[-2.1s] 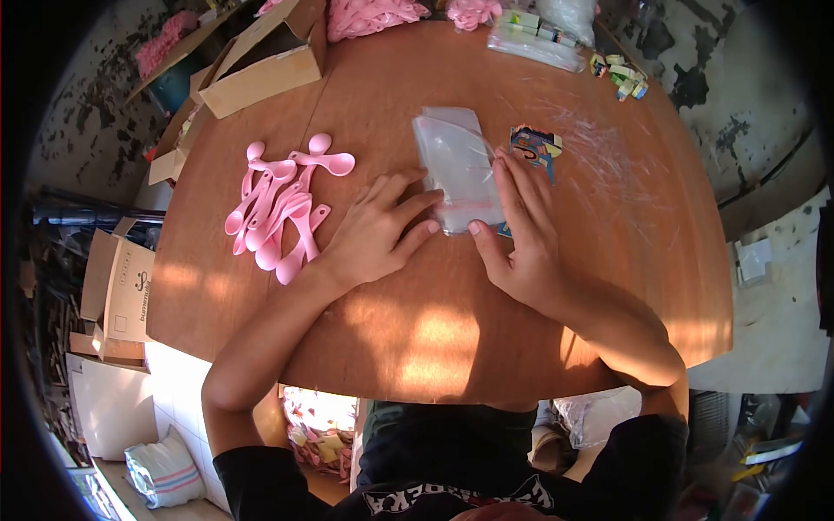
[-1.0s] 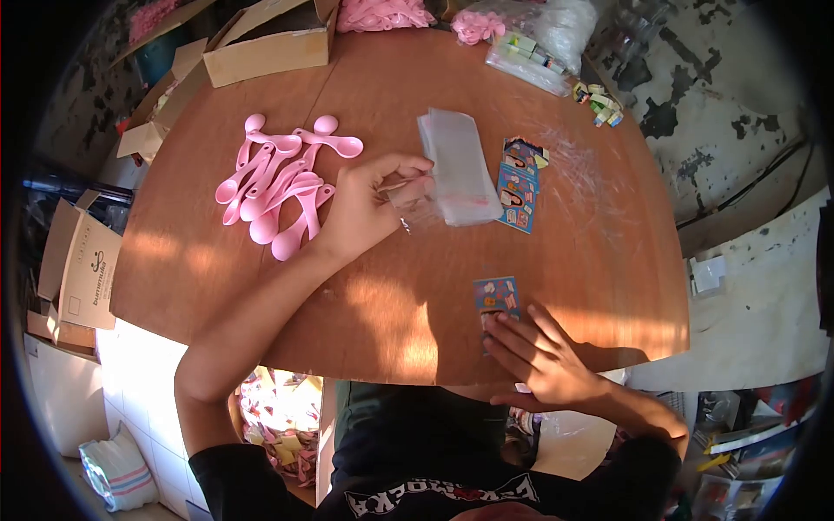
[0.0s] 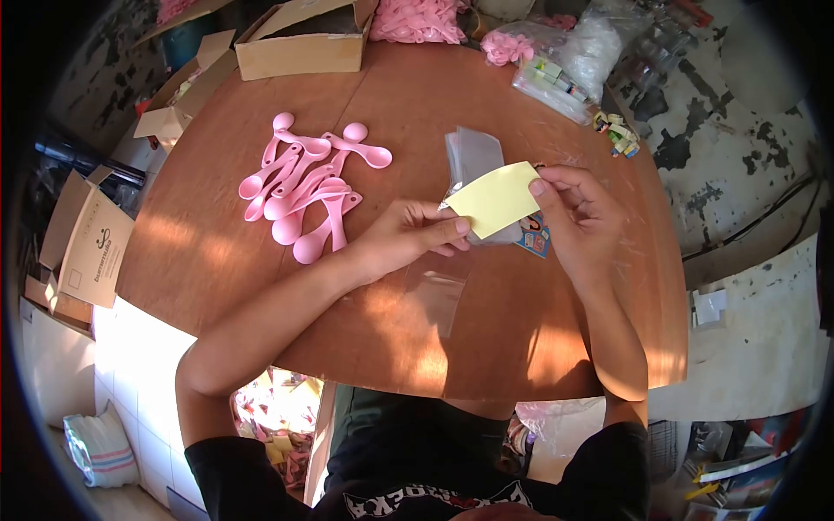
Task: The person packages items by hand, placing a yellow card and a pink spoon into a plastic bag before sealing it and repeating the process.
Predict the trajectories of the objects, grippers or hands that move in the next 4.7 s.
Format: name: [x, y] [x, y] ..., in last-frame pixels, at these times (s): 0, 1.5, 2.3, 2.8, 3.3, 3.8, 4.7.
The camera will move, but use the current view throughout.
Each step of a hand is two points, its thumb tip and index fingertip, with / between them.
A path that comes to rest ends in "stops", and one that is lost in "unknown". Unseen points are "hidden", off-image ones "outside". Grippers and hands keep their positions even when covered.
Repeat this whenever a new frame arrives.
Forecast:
clear plastic bag: [443, 267] [446, 273] [446, 270] [446, 275] [445, 277] [450, 285] [456, 283]
yellow card with blue printed front: [494, 199] [442, 284] [441, 282] [444, 282] [441, 285] [439, 295] [440, 295]
pink plastic spoon: [361, 150] [361, 150] [494, 122] [514, 182] [479, 213] [457, 273] [461, 276]
left hand: [464, 224]/[474, 228] [475, 271]/[482, 234] [472, 266]/[478, 229] [476, 266]/[485, 226] [477, 242]/[482, 233] [486, 257]/[488, 237] [485, 273]/[502, 231]
right hand: [536, 183]/[539, 173] [461, 133]/[458, 120] [489, 128]/[503, 80] [519, 183]/[543, 144] [490, 200]/[504, 166] [490, 221]/[495, 212] [524, 211]/[528, 210]

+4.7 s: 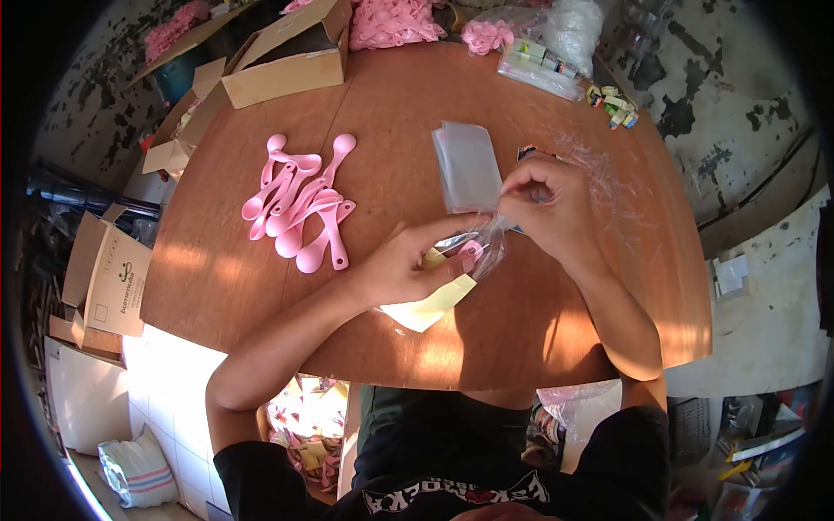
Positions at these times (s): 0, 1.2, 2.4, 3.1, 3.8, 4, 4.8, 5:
clear plastic bag: [443, 276] [445, 261] [451, 258] [479, 182] [463, 251] [466, 262] [473, 269] [472, 272]
yellow card with blue printed front: [429, 289] [437, 277] [441, 278] [469, 206] [461, 269] [465, 272] stops
pink plastic spoon: [450, 268] [441, 256] [450, 257] [458, 194] [453, 252] [464, 257] [470, 256] [471, 260]
left hand: [471, 263]/[484, 219] [463, 228]/[470, 190] [466, 238]/[468, 192] [442, 218]/[414, 148] [463, 233]/[475, 219] [460, 225]/[473, 218] [447, 228]/[469, 225] [446, 231]/[468, 229]
right hand: [503, 197]/[507, 194] [626, 189]/[621, 177] [548, 208]/[537, 197] [501, 167]/[501, 159] [491, 224]/[487, 214] [496, 227]/[491, 217] [508, 241]/[497, 238] [511, 244]/[496, 242]

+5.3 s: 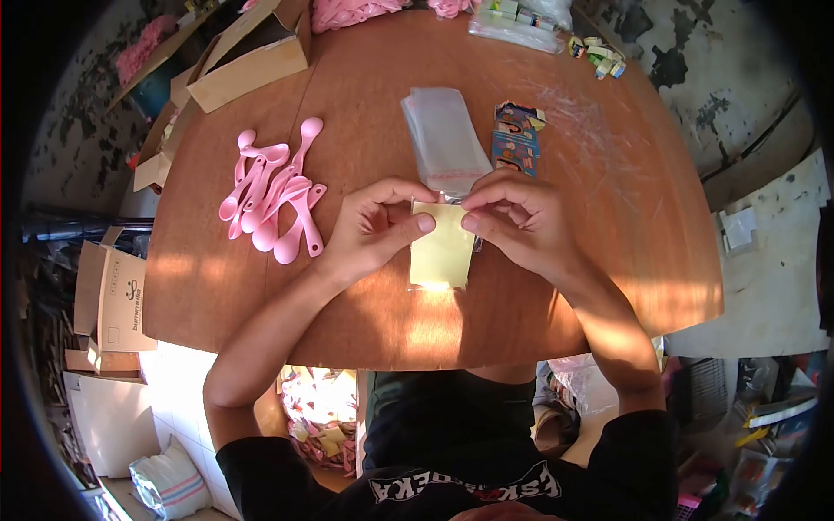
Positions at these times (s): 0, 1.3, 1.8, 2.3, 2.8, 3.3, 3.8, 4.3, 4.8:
clear plastic bag: hidden [457, 142] [457, 142] [410, 183] [408, 171] [414, 194] [415, 211] [415, 225] [417, 239]
yellow card with blue printed front: hidden hidden [531, 167] [516, 222] [490, 344] [454, 114] [411, 193] [397, 234] [386, 269]
blue printed card: hidden hidden hidden hidden [491, 306] [498, 328] stops
left hand: [425, 222]/[434, 198] [413, 424]/[427, 408] [408, 178]/[429, 139] [398, 175]/[401, 148] [386, 160]/[401, 154] [401, 180]/[415, 169] [415, 193]/[427, 186] [424, 208]/[437, 182] [434, 213]/[435, 159]
right hand: [472, 215]/[463, 207] [460, 211]/[470, 162] [454, 258]/[448, 200] [488, 312]/[508, 239] [526, 376]/[515, 363] [506, 113]/[518, 99] [457, 169]/[451, 154] [446, 219]/[433, 196] [452, 224]/[440, 211]

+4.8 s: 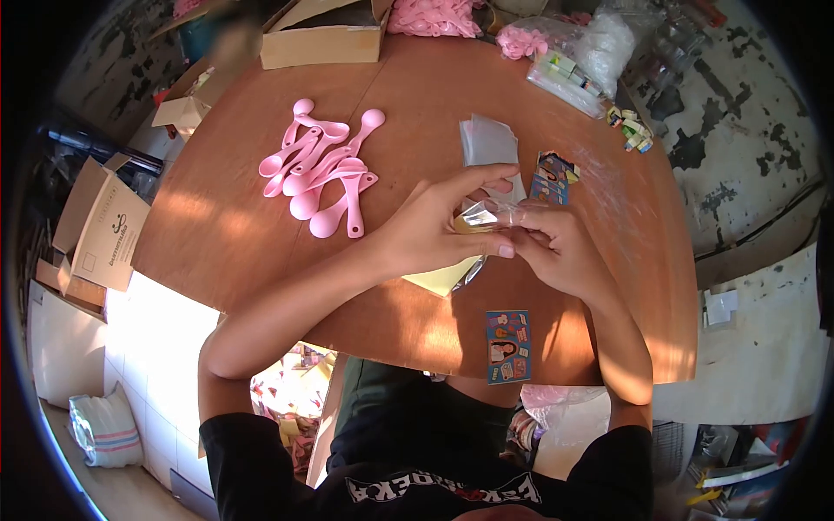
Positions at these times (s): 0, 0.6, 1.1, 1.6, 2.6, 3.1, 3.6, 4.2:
clear plastic bag: [464, 247] [477, 251] [482, 254] [479, 229] [484, 234] [521, 188] [502, 249] [488, 261]
yellow card with blue printed front: [446, 264] [450, 265] [457, 264] [465, 246] [479, 250] [526, 205] [503, 285] [481, 294]
pink plastic spoon: [360, 138] [360, 138] [428, 136] [572, 141] [492, 205] [511, 189] [485, 256] [469, 262]
left hand: [502, 227]/[512, 182] [486, 257]/[501, 235] [490, 254]/[504, 233] [493, 229]/[500, 208] [496, 220]/[501, 198] [500, 219]/[496, 157] [492, 197]/[511, 184] [496, 202]/[515, 197]
right hand: [504, 241]/[495, 228] [397, 134]/[383, 122] [418, 139]/[414, 127] [601, 126]/[614, 107] [513, 172]/[517, 164] [571, 164]/[567, 149] [545, 178]/[531, 174] [529, 194]/[526, 179]

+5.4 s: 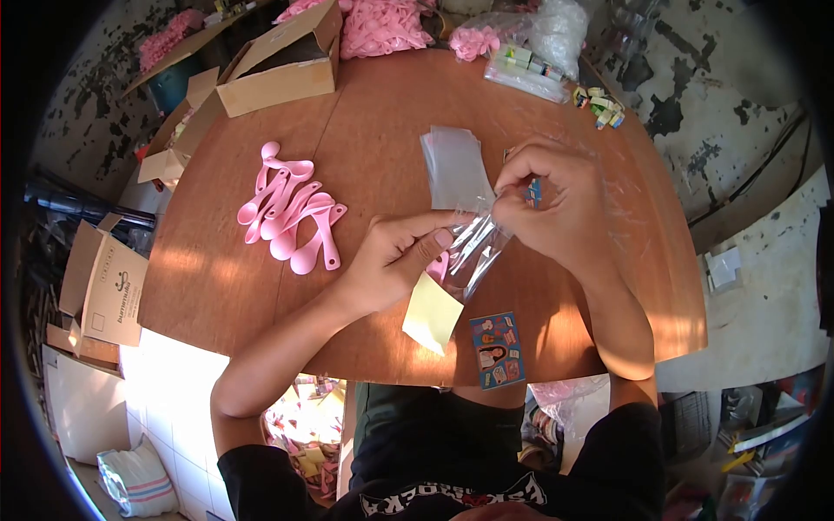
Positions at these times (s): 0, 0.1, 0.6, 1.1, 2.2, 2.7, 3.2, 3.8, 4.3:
clear plastic bag: [453, 271] [456, 266] [452, 243] [449, 236] [485, 196] [449, 251] [438, 239] [444, 234] [451, 242]
yellow card with blue printed front: [431, 314] [441, 304] [441, 279] [439, 271] [471, 232] [445, 282] [434, 266] [443, 264] [445, 268]
pink plastic spoon: [435, 284] [436, 272] [435, 256] [431, 247] [474, 203] [440, 257] [427, 246] [433, 246] [435, 244]
left hand: [447, 236]/[465, 218] [438, 224]/[461, 202] [430, 205]/[446, 181] [424, 200]/[442, 174] [436, 219]/[418, 152] [409, 201]/[420, 184] [406, 205]/[408, 188] [413, 205]/[421, 182] [451, 238]/[457, 227]
right hand: [499, 197]/[509, 191] [555, 165]/[558, 159] [616, 179]/[616, 161] [663, 126]/[643, 103] [521, 158]/[514, 153] [470, 208]/[472, 206] [461, 221]/[463, 217] [463, 214]/[463, 213] [588, 130]/[538, 95]

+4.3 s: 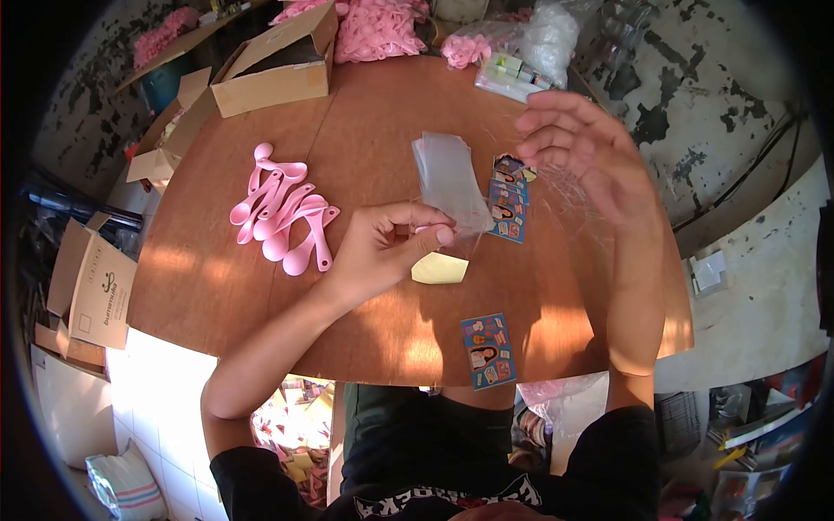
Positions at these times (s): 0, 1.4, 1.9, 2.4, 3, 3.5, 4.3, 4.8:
clear plastic bag: [446, 244] [446, 243] [446, 234] [446, 226] [442, 236] [450, 251] [415, 374] hidden
yellow card with blue printed front: [439, 268] [440, 267] [439, 262] [439, 257] [439, 254] [446, 263] [409, 386] hidden
left hand: [446, 239]/[451, 229] [442, 235]/[450, 219] [439, 224]/[447, 212] [433, 218]/[442, 205] [423, 210]/[437, 197] [420, 220]/[441, 214] [386, 378]/[397, 345] [308, 456]/[314, 442]
right hand: [580, 137]/[533, 104] [541, 168]/[557, 138] [556, 210]/[538, 178] [591, 167]/[594, 150] [470, 212]/[464, 201] [478, 226]/[465, 221] [480, 225]/[487, 191] [471, 229]/[472, 204]

